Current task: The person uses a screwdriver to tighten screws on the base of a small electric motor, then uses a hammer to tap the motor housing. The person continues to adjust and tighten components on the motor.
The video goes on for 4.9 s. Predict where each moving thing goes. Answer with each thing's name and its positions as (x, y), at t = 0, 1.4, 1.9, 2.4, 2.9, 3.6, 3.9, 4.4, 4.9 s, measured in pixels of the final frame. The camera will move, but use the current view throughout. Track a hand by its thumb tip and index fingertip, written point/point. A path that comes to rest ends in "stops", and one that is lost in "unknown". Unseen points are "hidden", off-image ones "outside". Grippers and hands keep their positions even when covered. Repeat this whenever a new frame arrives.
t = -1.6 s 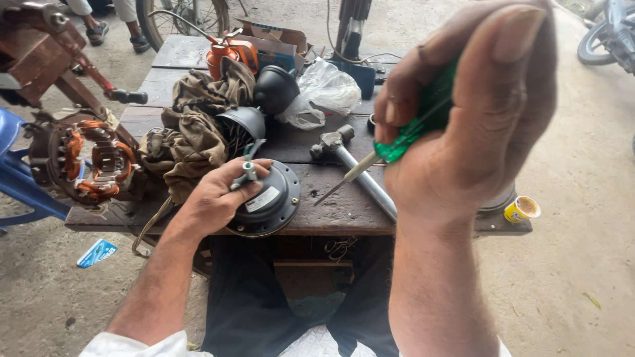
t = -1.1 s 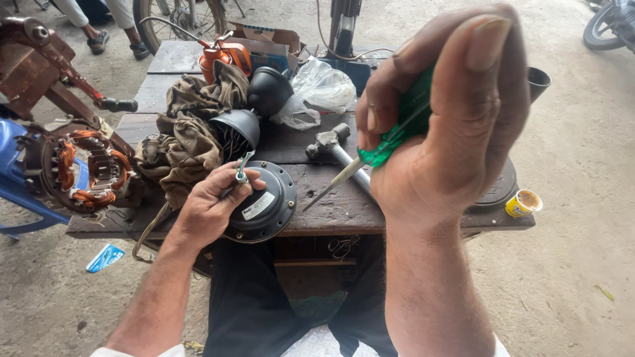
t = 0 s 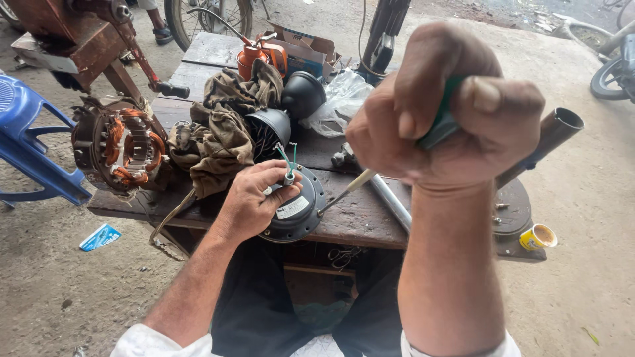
green-handled screwdriver: (382, 164) (374, 171) (386, 146) (392, 162) (395, 152) (406, 164) (410, 174) (389, 181) (377, 180)
left hand: (299, 190)/(299, 179) (305, 193)/(300, 182) (303, 193)/(296, 182) (305, 194)/(295, 182) (305, 194)/(294, 180) (293, 187)/(285, 176) (299, 185)/(298, 172) (307, 186)/(296, 178) (306, 190)/(298, 182)
right hand: (481, 81)/(424, 125) (561, 91)/(476, 139) (483, 25)/(435, 66) (500, 68)/(452, 76) (468, 86)/(431, 100) (559, 70)/(489, 111) (579, 83)/(494, 129) (536, 87)/(462, 126) (513, 78)/(438, 121)

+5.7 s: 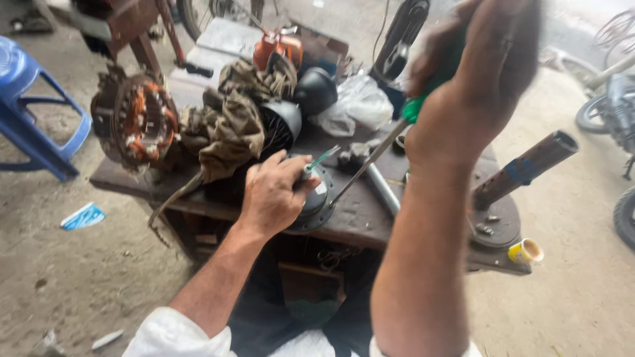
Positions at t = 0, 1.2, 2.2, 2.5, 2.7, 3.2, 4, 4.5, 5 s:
green-handled screwdriver: (409, 115) (440, 123) (428, 130) (426, 137) (496, 191) (483, 200) (443, 170) (431, 158) (413, 131)
left hand: (319, 181)/(312, 164) (319, 183)/(313, 164) (321, 186)/(313, 165) (315, 182)/(309, 162) (309, 181)/(308, 171) (316, 180)/(296, 167) (315, 176)/(303, 170) (316, 178)/(305, 171) (322, 190)/(314, 174)
right hand: (517, 12)/(464, 37) (543, 24)/(494, 47) (537, 58)/(471, 88) (559, 45)/(494, 66) outside/(563, 152) outside/(577, 175) (621, 121)/(526, 128) (574, 80)/(497, 100) (487, 38)/(444, 69)

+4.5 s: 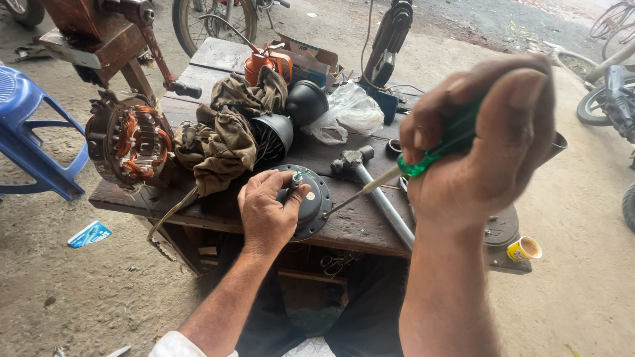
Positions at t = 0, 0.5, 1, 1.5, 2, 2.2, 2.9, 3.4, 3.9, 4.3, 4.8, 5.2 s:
green-handled screwdriver: (404, 168) (386, 142) (406, 133) (392, 137) (398, 142) (408, 139) (464, 196) (426, 184) (418, 172) stops
left hand: (308, 188)/(298, 182) (314, 200)/(306, 184) (309, 198)/(306, 185) (314, 201)/(307, 187) (311, 200)/(305, 188) (316, 200)/(308, 186) (306, 189)/(293, 182) (321, 213)/(296, 174) (318, 210)/(312, 191) stops
right hand: (525, 90)/(462, 109) (445, 53)/(413, 81) (478, 65)/(436, 75) (490, 38)/(434, 77) (506, 33)/(441, 60) (506, 59)/(453, 90) outside/(564, 176) (595, 138)/(505, 146) (573, 115)/(488, 131) (569, 116)/(484, 129) (560, 121)/(481, 133) (554, 122)/(483, 134)

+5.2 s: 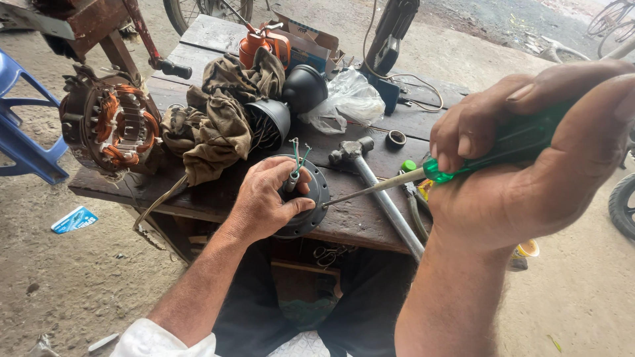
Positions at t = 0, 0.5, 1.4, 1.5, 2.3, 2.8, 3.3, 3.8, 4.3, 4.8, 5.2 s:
green-handled screwdriver: (429, 172) (445, 157) (413, 159) (411, 144) (407, 140) (404, 135) (399, 158) (392, 136) (387, 157) (372, 171) (387, 162)
left hand: (314, 205)/(308, 186) (314, 204)/(308, 186) (309, 178)/(303, 187) (308, 175)/(300, 184) (306, 179)/(303, 178) (307, 179)/(302, 177) (306, 180)/(304, 176) (308, 183)/(306, 177) (310, 183)/(309, 175) (311, 181)/(309, 177) (306, 178)/(303, 172)
right hand: (597, 117)/(506, 128) (602, 101)/(522, 111) (550, 58)/(484, 78) (523, 30)/(460, 70) (481, 41)/(433, 81) outside/(414, 41) (515, 22)/(471, 25) (495, 41)/(429, 64) (544, 47)/(461, 83) (485, 28)/(429, 78) (496, 112)/(439, 119)

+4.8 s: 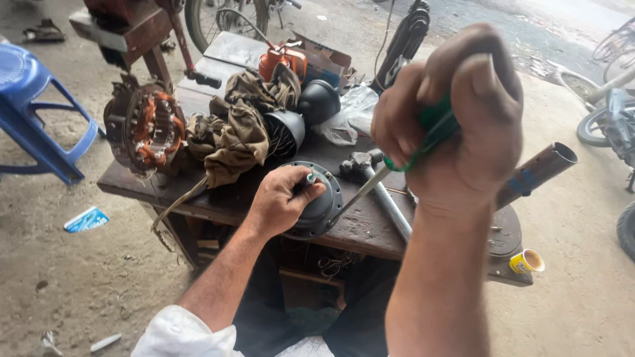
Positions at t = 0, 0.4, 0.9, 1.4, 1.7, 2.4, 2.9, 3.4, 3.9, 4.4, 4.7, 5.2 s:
round black electric motor: (309, 200) (307, 200) (300, 196) (301, 198) (301, 199) (309, 204) (357, 235) (417, 299) (360, 287) (364, 310) (346, 301) (326, 204)
green-handled screwdriver: (391, 166) (401, 166) (498, 176) (389, 181) stops
left hand: (324, 187)/(321, 183) (319, 184)/(316, 179) (303, 178)/(302, 172) (305, 181)/(297, 173) (300, 182)/(308, 166) (336, 158)/(324, 171) (357, 132)/(351, 167) (340, 173)/(371, 200) (342, 210)/(362, 225) (341, 254)/(364, 261) (350, 254)/(357, 260) (350, 169)/(343, 179)
right hand: (487, 51)/(440, 91) (498, 123)/(448, 130) (622, 161)/(598, 157) (388, 188)/(397, 188) (337, 194)/(341, 186) (321, 220)/(338, 197) (382, 279)/(327, 244) (451, 349)/(454, 256) (368, 288)/(352, 241) (360, 327)/(350, 285) (357, 341)/(353, 294) (369, 209)/(386, 189)

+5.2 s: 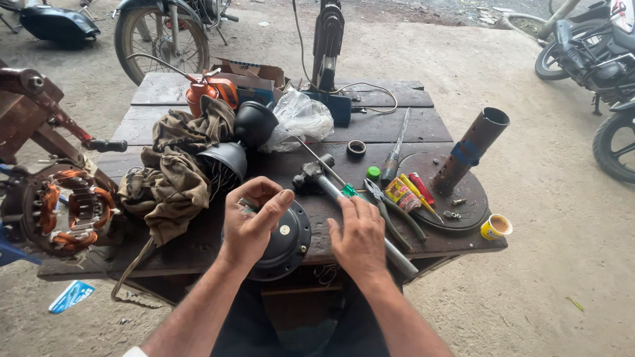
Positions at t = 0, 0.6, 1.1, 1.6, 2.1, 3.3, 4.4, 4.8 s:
round black electric motor: (274, 238) (271, 228) (265, 230) (259, 231) (254, 232) (249, 230) (251, 228) (249, 233)
metal-handled ball-peen hammer: (349, 206) (355, 210) (355, 227) (355, 249) (355, 275) (332, 285) (329, 285) (342, 278)
left hand: (289, 196)/(287, 206) (283, 214)/(273, 187) (299, 211)/(272, 177) (335, 191)/(325, 169) (269, 215)/(249, 184) (254, 271)/(221, 206) (262, 270)/(221, 209) (270, 221)/(230, 187)
right hand: (330, 221)/(342, 197) (338, 198)/(343, 182) (358, 296)/(368, 265) unknown

